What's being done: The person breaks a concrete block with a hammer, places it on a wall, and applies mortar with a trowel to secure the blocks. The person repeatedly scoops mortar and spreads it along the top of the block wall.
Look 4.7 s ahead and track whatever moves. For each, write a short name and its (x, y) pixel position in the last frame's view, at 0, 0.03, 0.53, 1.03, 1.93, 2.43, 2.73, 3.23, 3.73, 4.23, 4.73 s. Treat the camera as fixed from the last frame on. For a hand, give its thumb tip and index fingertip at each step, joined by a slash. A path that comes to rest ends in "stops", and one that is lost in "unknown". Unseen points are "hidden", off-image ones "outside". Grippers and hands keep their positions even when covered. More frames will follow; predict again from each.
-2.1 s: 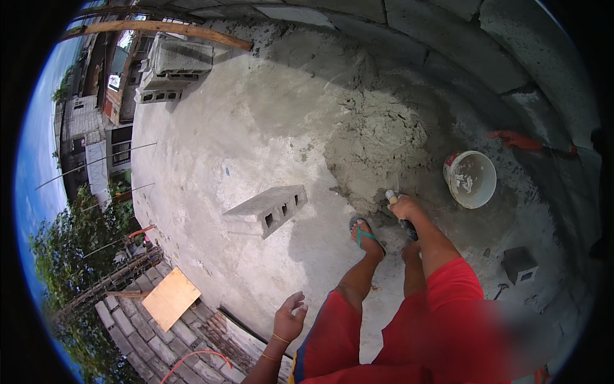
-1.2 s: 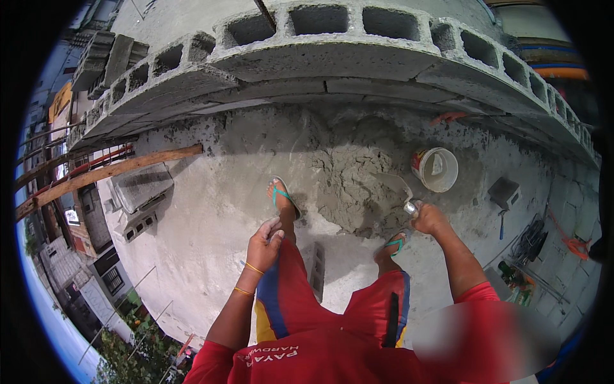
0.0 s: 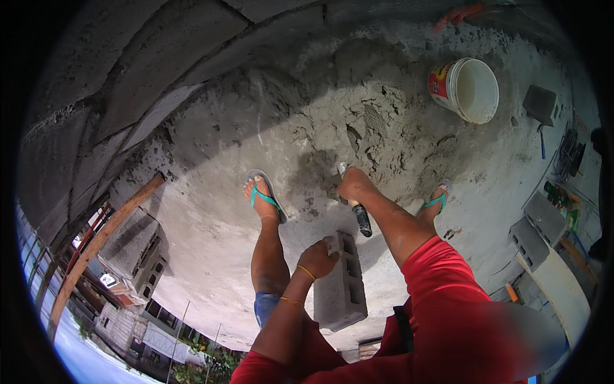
wooden-handled masonry trowel: (344, 171) (346, 168) (353, 176) (353, 176) (353, 176) (353, 176) (353, 176) (351, 174) (331, 179) (320, 189) (323, 192)
left hand: (340, 250)/(333, 236) (338, 249)/(330, 235) (374, 154)/(374, 152) (386, 111)/(398, 118) (384, 129)/(395, 136) (456, 238)/(492, 202) (352, 294)/(350, 304) (246, 242)/(252, 222) (246, 249)/(248, 237) (238, 234)/(241, 222) (243, 250)/(245, 236)
right hand: (346, 190)/(354, 184) (339, 188)/(348, 182) (471, 81)/(467, 83) (421, 142)/(407, 144) (409, 143)/(396, 136) (512, 215)/(460, 154) (509, 262)/(486, 240) (363, 202)/(371, 197) (321, 195)/(333, 189) (310, 204)/(321, 197) (311, 207)/(309, 210)

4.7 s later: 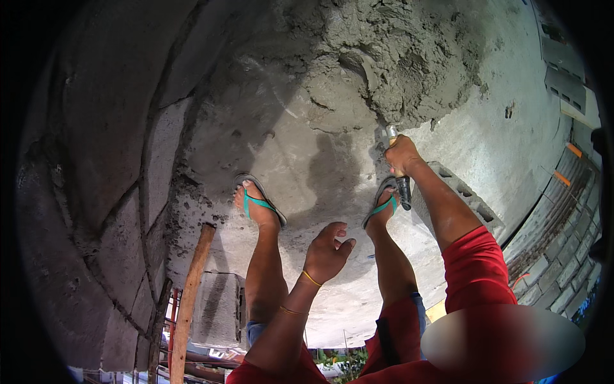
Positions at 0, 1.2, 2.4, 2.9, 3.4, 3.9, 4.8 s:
wooden-handled masonry trowel: (390, 132) (386, 115) (380, 137) (368, 206) (378, 130) (372, 150) (436, 144)
left hand: (353, 242)/(345, 226) (351, 226)/(344, 210) (338, 232)/(331, 217) (347, 230)/(340, 216) (343, 232)/(336, 218) (340, 223)/(335, 211) (280, 256)/(274, 246)
right hand: (388, 155)/(387, 159) (394, 137)/(395, 130) (368, 147)/(379, 152) (363, 209)/(360, 219) (367, 138)/(378, 139) (369, 151)/(364, 168) (425, 166)/(435, 161)

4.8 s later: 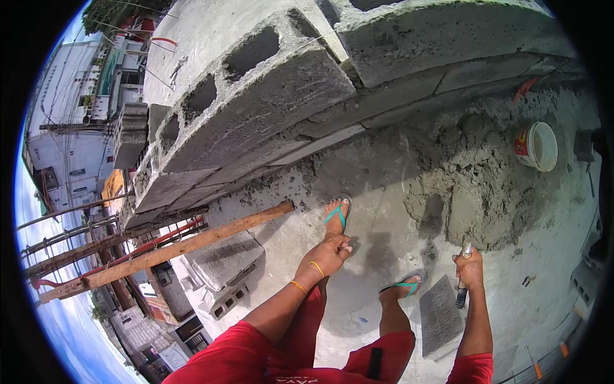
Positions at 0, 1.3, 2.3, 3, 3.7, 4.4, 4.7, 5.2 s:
wooden-handled masonry trowel: (466, 248) (144, 98) (146, 157) (150, 195) (162, 211) (159, 185) (146, 187) (153, 199)
left hand: (348, 248)/(347, 241) (255, 287)/(262, 286) (257, 327)/(264, 325) (210, 299)/(216, 297) (210, 294)/(217, 293) (210, 296)/(217, 294) (213, 298)/(220, 297) (209, 298)/(215, 296)
right hand: (454, 256)/(461, 257) (135, 102)/(138, 73) (139, 178)/(165, 167) (147, 185)/(152, 204) (154, 209)/(171, 217) (152, 175)/(165, 194) (141, 175)/(151, 196) (148, 186)/(155, 204)

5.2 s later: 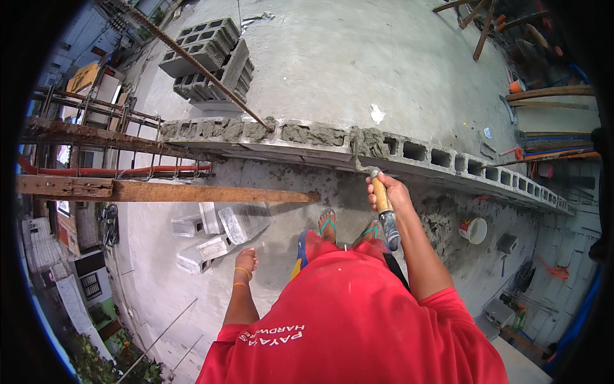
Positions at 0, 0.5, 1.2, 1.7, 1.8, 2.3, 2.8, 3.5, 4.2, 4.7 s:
wooden-handled masonry trowel: (375, 176) (407, 193) (387, 185) (423, 190) (432, 195) (423, 262) (387, 248) (394, 247) (379, 257) (407, 250)
left hand: (253, 249)/(254, 248) (256, 243)/(257, 242) (279, 266)/(277, 265) (303, 265)/(301, 266) (308, 254)/(305, 254) (384, 229)/(382, 225) (376, 263)/(375, 259) (375, 258)/(374, 255) (376, 257)/(373, 255) (371, 248)/(370, 245)
right hand: (379, 168)/(369, 177) (408, 194)/(408, 200) (390, 184)/(384, 191) (425, 189)/(418, 193) (432, 200)/(427, 201) (423, 260)/(413, 267) (386, 248)/(378, 253) (393, 244)/(393, 249) (378, 250)/(376, 253) (401, 249)/(402, 250)

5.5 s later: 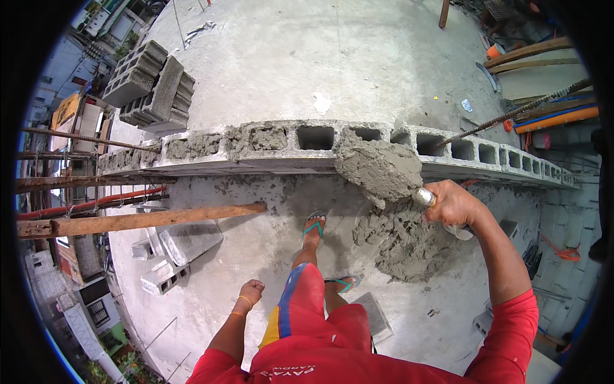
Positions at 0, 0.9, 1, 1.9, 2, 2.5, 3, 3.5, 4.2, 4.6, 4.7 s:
wooden-handled masonry trowel: (419, 195) (396, 171) (390, 172) (397, 261) (395, 272) (379, 271) (357, 263) (354, 254) (365, 252) (346, 266) (362, 251)
left hand: (263, 285)/(262, 286) (273, 250)/(273, 249) (274, 248)/(273, 247) (306, 266)/(304, 256) (309, 277)/(309, 264) (308, 294)/(310, 273) (301, 287)/(306, 265) (297, 281)/(302, 259) (301, 277)/(304, 258) (301, 274)/(304, 255) (299, 272)/(302, 254)
right hand: (426, 220)/(427, 207) (401, 194)/(408, 175) (397, 195)/(404, 177) (390, 273)/(398, 268) (392, 281)/(398, 279) (373, 273)/(377, 274) (351, 265)/(354, 267) (345, 253)/(346, 254) (364, 249)/(357, 253) (347, 258)/(343, 261) (356, 247)/(354, 250)

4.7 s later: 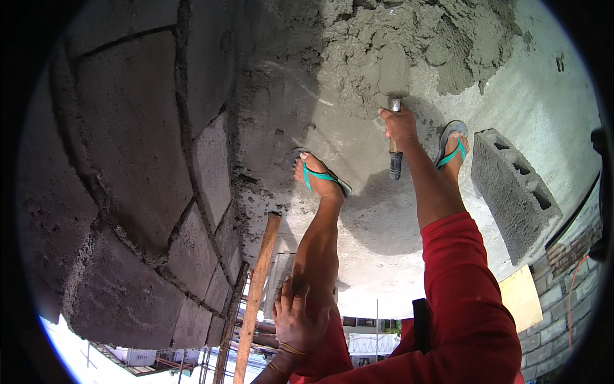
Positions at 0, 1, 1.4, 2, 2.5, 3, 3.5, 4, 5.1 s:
wooden-handled masonry trowel: (395, 108) hidden hidden hidden outside hidden hidden hidden (131, 378)
left hand: (326, 309)/(306, 285) (352, 277)/(325, 256) (350, 277)/(324, 256) (358, 277)/(334, 258) (355, 275)/(330, 256) (351, 272)/(325, 253) (355, 274)/(328, 254) (361, 274)/(337, 256) (334, 276)/(312, 257)

